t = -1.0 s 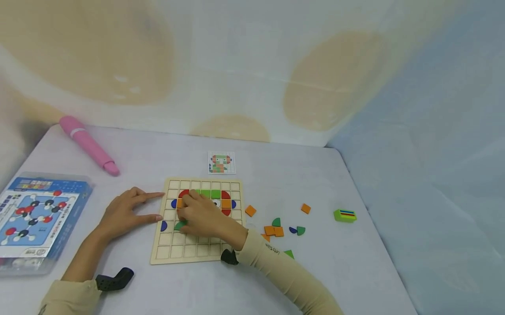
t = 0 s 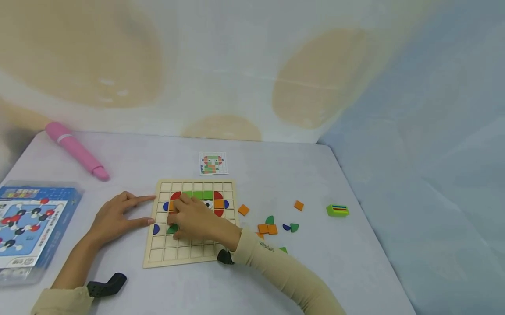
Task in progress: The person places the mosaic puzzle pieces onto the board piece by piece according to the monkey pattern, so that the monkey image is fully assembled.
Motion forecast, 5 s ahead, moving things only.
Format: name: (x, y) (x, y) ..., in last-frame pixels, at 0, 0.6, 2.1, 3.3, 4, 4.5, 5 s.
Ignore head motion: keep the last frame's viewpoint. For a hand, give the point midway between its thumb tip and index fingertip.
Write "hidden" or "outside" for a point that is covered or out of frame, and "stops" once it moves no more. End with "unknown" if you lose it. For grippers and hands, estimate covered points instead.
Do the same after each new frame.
orange square tile: (244, 210) (243, 210) (185, 227) stops
orange square tile: (263, 228) (263, 228) (263, 228) (262, 228) (233, 223) (198, 226) (196, 227)
right hand: (173, 232) (246, 211) (190, 227) (260, 226) (236, 225) (204, 228) (199, 227)

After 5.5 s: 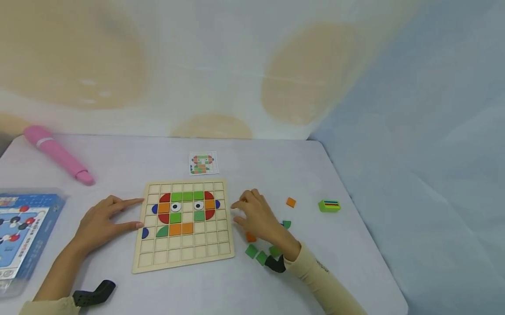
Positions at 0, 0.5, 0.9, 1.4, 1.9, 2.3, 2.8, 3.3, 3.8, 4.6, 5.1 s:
blue semicircle tile: (279, 225) (279, 224) (278, 223) (280, 221) (233, 223) (164, 242) (146, 243) stops
bright green square tile: (275, 251) (275, 251) (275, 251) (275, 251) (275, 251) (275, 251) (275, 251) (275, 251) (275, 250) (273, 248) (216, 243)
right hand: (235, 215) (281, 226) (280, 222) (279, 223) (233, 225) (165, 243) (144, 246) (147, 246) (217, 234) (276, 250) (218, 243)

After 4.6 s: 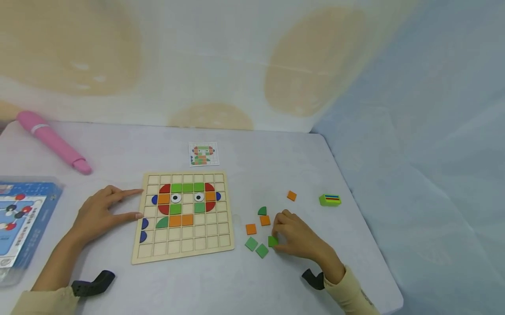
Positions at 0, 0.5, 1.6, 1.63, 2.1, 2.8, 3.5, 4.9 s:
bright green square tile: (273, 242) (216, 236) (160, 235) stops
pale green square tile: (251, 244) (251, 244) (251, 244) (251, 244) (251, 244) (249, 243) (176, 234) (174, 234)
right hand: (275, 244) (218, 236) (164, 236) (165, 236) (232, 228) (253, 245) (185, 236) (251, 232)

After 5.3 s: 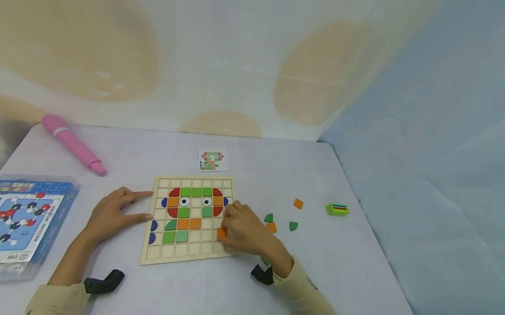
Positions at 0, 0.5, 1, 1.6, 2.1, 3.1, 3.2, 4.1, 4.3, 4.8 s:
orange square tile: (222, 234) (193, 235) stops
green quarter-circle tile: (294, 226) (294, 226) (294, 226) (294, 225) (294, 224) (292, 221) (288, 221) (208, 233) stops
right hand: (224, 235) (196, 233) (213, 229) (283, 223) (296, 226) (293, 223) (288, 223) (208, 235) (206, 237) (234, 222)

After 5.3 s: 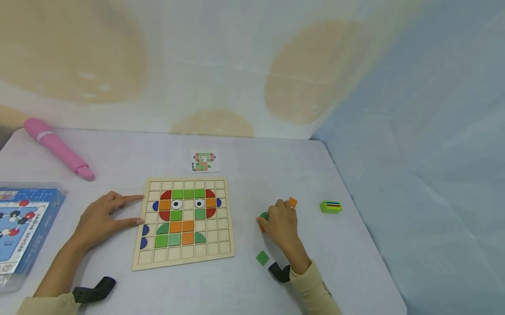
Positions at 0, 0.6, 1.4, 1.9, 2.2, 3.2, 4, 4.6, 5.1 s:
green quarter-circle tile: (264, 215) (251, 218) (144, 259) (146, 255) stops
orange square tile: (265, 227) (265, 227) (265, 227) (265, 227) (265, 227) (266, 228) (162, 255) stops
right hand: (265, 223) (254, 222) (153, 259) (150, 255) (149, 254) (266, 231) (166, 255) (161, 255) (245, 250)

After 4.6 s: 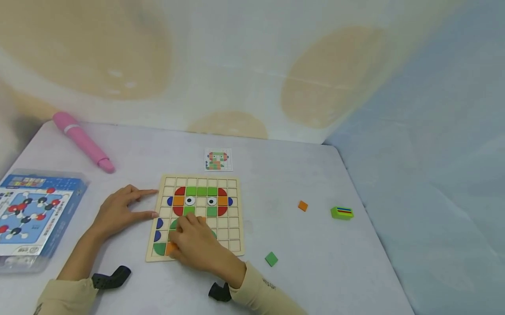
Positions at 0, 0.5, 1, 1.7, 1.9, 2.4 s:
pale green square tile: (271, 259) (271, 258) (270, 257) (185, 247) stops
right hand: (174, 249) (255, 250) (272, 259) (190, 247) (186, 249) (243, 213)

